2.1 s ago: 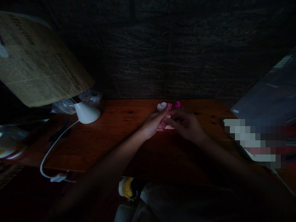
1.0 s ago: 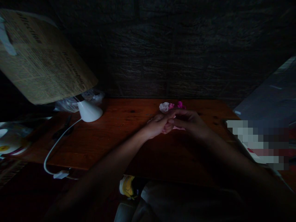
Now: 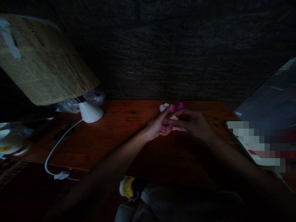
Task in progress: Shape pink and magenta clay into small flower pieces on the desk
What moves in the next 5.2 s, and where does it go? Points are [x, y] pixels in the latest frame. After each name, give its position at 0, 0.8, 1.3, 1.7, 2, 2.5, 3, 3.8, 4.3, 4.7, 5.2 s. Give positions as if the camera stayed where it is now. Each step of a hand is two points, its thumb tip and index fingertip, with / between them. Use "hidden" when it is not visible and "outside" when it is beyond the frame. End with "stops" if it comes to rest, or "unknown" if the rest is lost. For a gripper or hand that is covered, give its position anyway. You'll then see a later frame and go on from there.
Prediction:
pale pink clay petal: [173, 118] [173, 113] [177, 111] [175, 114] [177, 118] [174, 110] [174, 115] [169, 110] [172, 115] [170, 116] [168, 118]
left hand: [169, 105]/[167, 126] [177, 116]/[177, 109] [177, 114]/[179, 107] [177, 119]/[179, 109] [180, 123]/[181, 114] [177, 115]/[178, 109] [175, 122]/[178, 118] [173, 110]/[171, 117] [174, 111]/[171, 118] [172, 110]/[170, 121] [171, 109]/[165, 123]
right hand: [170, 123]/[171, 119] [176, 110]/[171, 114] [180, 110]/[174, 111] [177, 112]/[174, 117] [174, 115]/[174, 118] [178, 110]/[174, 113] unknown

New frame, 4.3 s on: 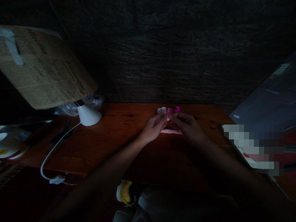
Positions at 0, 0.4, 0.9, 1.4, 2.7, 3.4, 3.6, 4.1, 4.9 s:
left hand: [170, 114]/[168, 122] [168, 114]/[166, 124] [167, 113]/[161, 126] [163, 107]/[162, 122] [169, 115]/[167, 130] [172, 120]/[170, 127] [170, 117]/[167, 126] [172, 116]/[167, 125] [168, 112]/[165, 128]
right hand: [169, 115]/[169, 122] [169, 116]/[170, 122] [167, 120]/[165, 123] [169, 118]/[167, 119] [170, 117]/[171, 130] [170, 118]/[174, 130] [170, 115]/[174, 129] [170, 119]/[173, 129] [165, 122]/[167, 131]

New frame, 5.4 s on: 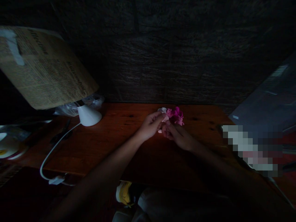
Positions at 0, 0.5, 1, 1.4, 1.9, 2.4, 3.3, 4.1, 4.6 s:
pale pink clay petal: [166, 118] [164, 122] [165, 118] [163, 121] [162, 118] [157, 113] [162, 122] [164, 118] [165, 117]
left hand: [169, 114]/[165, 122] [166, 111]/[163, 123] [167, 114]/[163, 123] [167, 118]/[160, 123] [167, 115]/[160, 126] [161, 108]/[155, 122] [166, 112]/[160, 126] [166, 112]/[162, 122] [166, 116]/[162, 121]
right hand: [167, 120]/[165, 137] [165, 120]/[167, 129] [166, 119]/[168, 131] [160, 128]/[157, 131] [158, 130]/[158, 139] [155, 134]/[160, 142] [164, 120]/[165, 129] [166, 119]/[165, 124] [164, 120]/[167, 126]

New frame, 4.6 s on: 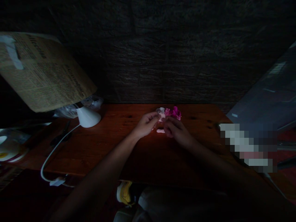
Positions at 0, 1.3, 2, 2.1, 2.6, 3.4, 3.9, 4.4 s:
pale pink clay petal: [162, 117] [175, 109] [166, 115] [166, 115] [165, 120] [170, 122] [167, 119] [165, 122]
left hand: [163, 116]/[160, 121] [160, 110]/[161, 121] [166, 117]/[168, 120] [165, 117]/[167, 121] [166, 116]/[163, 121] [168, 118]/[166, 124] [167, 118]/[166, 124] [164, 117]/[163, 125]
right hand: [162, 120]/[164, 126] [172, 112]/[171, 113] [169, 114]/[167, 120] [169, 114]/[167, 119] [165, 118]/[167, 122] [163, 122]/[163, 126] [164, 121]/[165, 126] [163, 122]/[165, 128]

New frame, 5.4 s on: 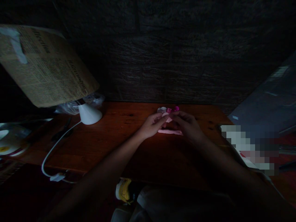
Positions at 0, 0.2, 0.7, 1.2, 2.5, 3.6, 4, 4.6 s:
right hand: [170, 115]/[169, 118] [169, 116]/[166, 118] [170, 113]/[169, 117] [167, 119]/[166, 121] [167, 121]/[169, 125] [167, 120]/[167, 124] [166, 121]/[168, 126] [169, 116]/[170, 118]

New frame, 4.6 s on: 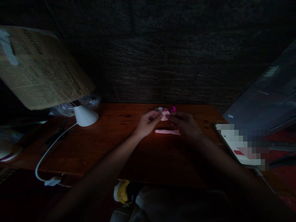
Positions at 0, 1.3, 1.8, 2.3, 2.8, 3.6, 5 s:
pale pink clay petal: [165, 115] [167, 121] [163, 117] [163, 116] [164, 118] [178, 107] [172, 114]
pale pink rolled clay strip: [167, 131] [167, 131] [167, 131] [167, 131] [167, 131] [170, 122] [162, 116]
left hand: [165, 115]/[162, 119] [166, 118]/[167, 121] [162, 113]/[161, 119] [163, 114]/[162, 120] [164, 115]/[162, 120] [169, 128]/[173, 121] [165, 116]/[163, 112]
right hand: [166, 116]/[167, 118] [166, 116]/[164, 118] [164, 119]/[164, 120] [164, 117]/[164, 118] [165, 119]/[163, 117] [177, 110]/[177, 107] [173, 111]/[172, 109]

